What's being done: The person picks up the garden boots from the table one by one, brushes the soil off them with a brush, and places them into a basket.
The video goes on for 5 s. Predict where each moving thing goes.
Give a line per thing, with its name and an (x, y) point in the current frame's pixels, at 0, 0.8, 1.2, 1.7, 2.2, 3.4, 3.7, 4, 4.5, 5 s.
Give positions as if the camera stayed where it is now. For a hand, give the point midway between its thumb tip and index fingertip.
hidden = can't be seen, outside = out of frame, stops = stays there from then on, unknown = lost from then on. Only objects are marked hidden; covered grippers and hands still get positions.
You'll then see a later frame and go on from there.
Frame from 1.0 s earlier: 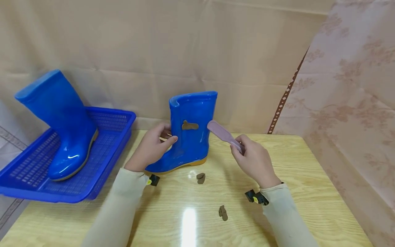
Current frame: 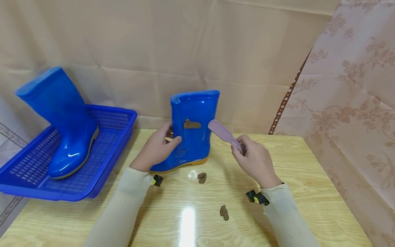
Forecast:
lilac handled brush: (226, 135) (226, 134) (225, 134) (223, 133) (214, 130) (214, 131) (209, 135) (210, 137) (210, 135) (211, 138)
left hand: (181, 129) (187, 132) (183, 134) (184, 135) (186, 138) (185, 135) (185, 135) (183, 133) (185, 134) (182, 132)
right hand: (234, 145) (234, 145) (234, 145) (232, 143) (223, 139) (222, 139) (217, 141) stops

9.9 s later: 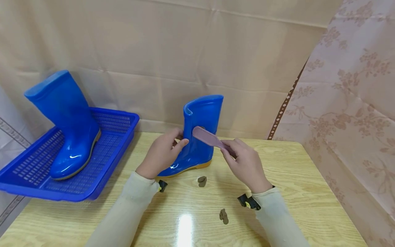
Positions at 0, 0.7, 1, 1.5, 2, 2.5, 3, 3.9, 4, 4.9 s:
lilac handled brush: (214, 141) (218, 140) (215, 140) (219, 141) (221, 141) (224, 142) (217, 144) (220, 142) (218, 142) (216, 143)
right hand: (222, 147) (225, 146) (222, 146) (228, 148) (231, 149) (233, 150) (226, 151) stops

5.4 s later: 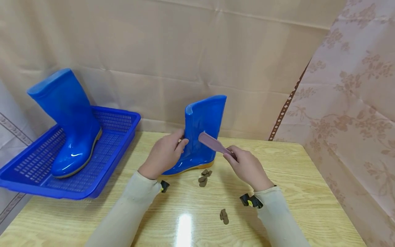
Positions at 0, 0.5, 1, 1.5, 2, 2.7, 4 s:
blue rubber garden boot: (200, 140) (201, 140) (201, 140) (199, 140) (194, 139) (179, 143) (169, 138)
lilac handled brush: (217, 146) (215, 143) (222, 137) (225, 133) (224, 134) (222, 136) (222, 138)
left hand: (188, 140) (189, 139) (189, 137) (188, 137) (184, 140) (180, 140) (176, 139)
right hand: (224, 154) (224, 153) (232, 152) stops

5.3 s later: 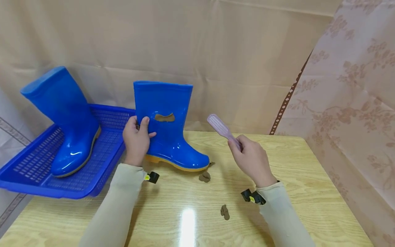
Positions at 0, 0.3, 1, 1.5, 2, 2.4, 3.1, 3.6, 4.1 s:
blue rubber garden boot: (167, 131) (172, 124) (189, 130) (196, 131) stops
lilac handled brush: (224, 131) (226, 129) (221, 130) (220, 129) (218, 129) (218, 129) (217, 131) (216, 131) (212, 132)
left hand: (148, 119) (154, 118) (171, 129) (180, 132) (173, 124) (176, 124) (177, 125) (171, 120) (172, 118)
right hand: (232, 146) (234, 145) (229, 145) (229, 144) (227, 141) (226, 138) (225, 137) (224, 137) (221, 139)

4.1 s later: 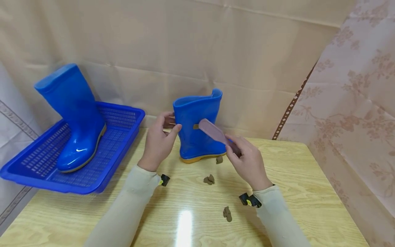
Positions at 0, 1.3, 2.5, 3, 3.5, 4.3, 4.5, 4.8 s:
lilac handled brush: (218, 134) (215, 138) (215, 139) (219, 141) (215, 140) (212, 142) (216, 141) (219, 146)
left hand: (179, 118) (183, 122) (185, 123) (182, 121) (187, 125) (186, 125) (184, 123) (182, 122)
right hand: (226, 141) (222, 144) (222, 145) (226, 148) (222, 147) (221, 148) (224, 148) (225, 151)

